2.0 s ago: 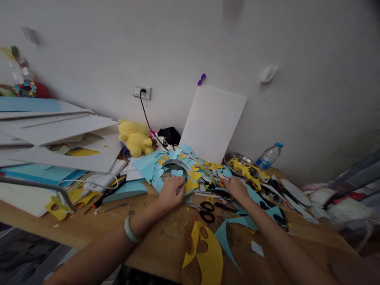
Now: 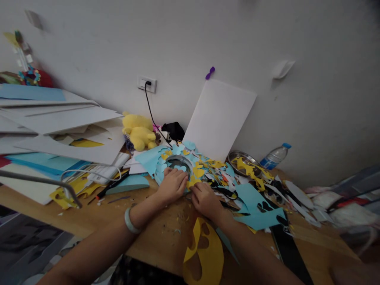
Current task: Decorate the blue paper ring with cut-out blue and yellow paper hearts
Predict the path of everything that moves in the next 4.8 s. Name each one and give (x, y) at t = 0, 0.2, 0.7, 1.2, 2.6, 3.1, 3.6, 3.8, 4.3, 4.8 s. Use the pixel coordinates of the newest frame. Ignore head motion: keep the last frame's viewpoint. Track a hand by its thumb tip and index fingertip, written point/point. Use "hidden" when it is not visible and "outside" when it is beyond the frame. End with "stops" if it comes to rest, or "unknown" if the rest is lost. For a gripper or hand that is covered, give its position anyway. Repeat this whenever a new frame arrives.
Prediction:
yellow paper sheet with heart-shaped holes: (204, 252) (204, 252) (204, 252) (204, 252) (196, 201) (202, 205) (205, 201) (204, 202) (203, 202) (202, 204)
left hand: (189, 181)/(186, 181) (189, 180)/(186, 181) (189, 181)/(185, 181) (192, 191)/(191, 193) (200, 191)/(202, 201) (203, 195)/(207, 203) (208, 196)/(213, 208) (208, 195)/(212, 213) (207, 198)/(206, 210) (204, 192)/(205, 219)
right hand: (194, 192)/(190, 191) (196, 192)/(188, 188) (197, 191)/(189, 188) (205, 189)/(196, 187) (211, 202)/(208, 197) (214, 190)/(209, 200) unknown

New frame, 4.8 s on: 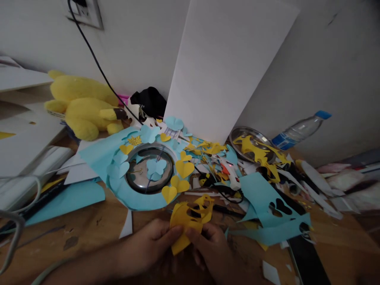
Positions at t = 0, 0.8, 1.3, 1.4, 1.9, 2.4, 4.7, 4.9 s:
yellow paper sheet with heart-shaped holes: (188, 222) (187, 218) (190, 213) (193, 210) (189, 210) (173, 193) (176, 194) (177, 194)
black-handled scissors: hidden hidden hidden hidden hidden (196, 219) (188, 232) (187, 233)
left hand: (188, 221)/(189, 266) (189, 242)/(186, 257) (185, 233)/(187, 232) (181, 233)/(182, 220) (179, 228)/(193, 226) (168, 213)/(176, 193) (171, 214)/(171, 220) (171, 214)/(171, 220)
right hand: (186, 226)/(187, 239) (189, 221)/(192, 248) (195, 213)/(197, 238) (198, 210)/(198, 235) (195, 222)/(193, 236) (206, 229)/(197, 215) (187, 251)/(176, 256) (187, 253)/(183, 257)

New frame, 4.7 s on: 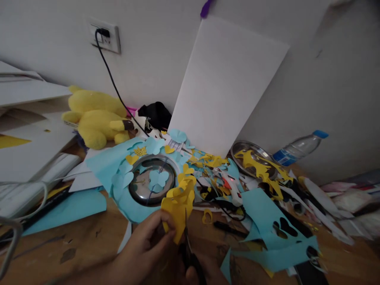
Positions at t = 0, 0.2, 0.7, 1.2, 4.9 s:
yellow paper sheet with heart-shaped holes: (178, 207) (179, 208) (186, 206) (189, 213) (190, 239)
left hand: (173, 229)/(173, 235) (173, 228)/(173, 234) (168, 220)/(173, 218) (165, 222)/(180, 212) (168, 228)/(175, 209)
right hand: (189, 270)/(176, 277) (189, 272)/(183, 277) (185, 276)/(183, 281) unknown

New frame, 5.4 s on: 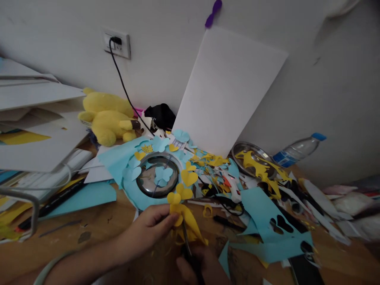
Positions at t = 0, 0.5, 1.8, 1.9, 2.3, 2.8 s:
yellow paper sheet with heart-shaped holes: (190, 226) hidden (175, 272) stops
black-handled scissors: (188, 248) (189, 250) (208, 234) (212, 232) (205, 251) hidden
yellow paper heart: (176, 215) hidden (181, 236) (182, 229) (180, 221) (178, 215)
right hand: (177, 265)/(185, 269) (177, 266)/(182, 272) (194, 237)/(197, 255) (197, 231)/(199, 247) (195, 261)/(182, 278) unknown

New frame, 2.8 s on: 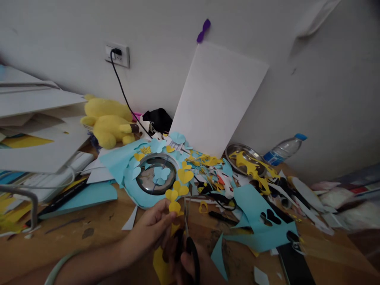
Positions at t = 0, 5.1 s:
yellow paper heart: (175, 208) (184, 230)
left hand: (179, 209)/(174, 215) (181, 235)/(185, 251)

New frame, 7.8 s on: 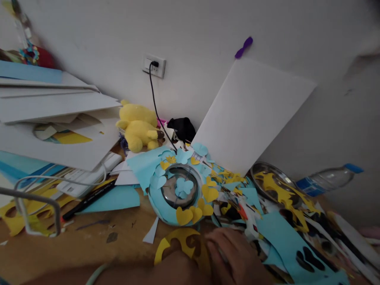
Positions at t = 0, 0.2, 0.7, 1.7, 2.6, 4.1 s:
yellow paper sheet with heart-shaped holes: (181, 244) (181, 244) (204, 269) (229, 264) (230, 255) (219, 264)
right hand: (212, 244)/(204, 240) (212, 267)/(208, 254) (209, 276)/(205, 255) outside/(222, 284) (247, 257)/(244, 240) (228, 261)/(223, 262)

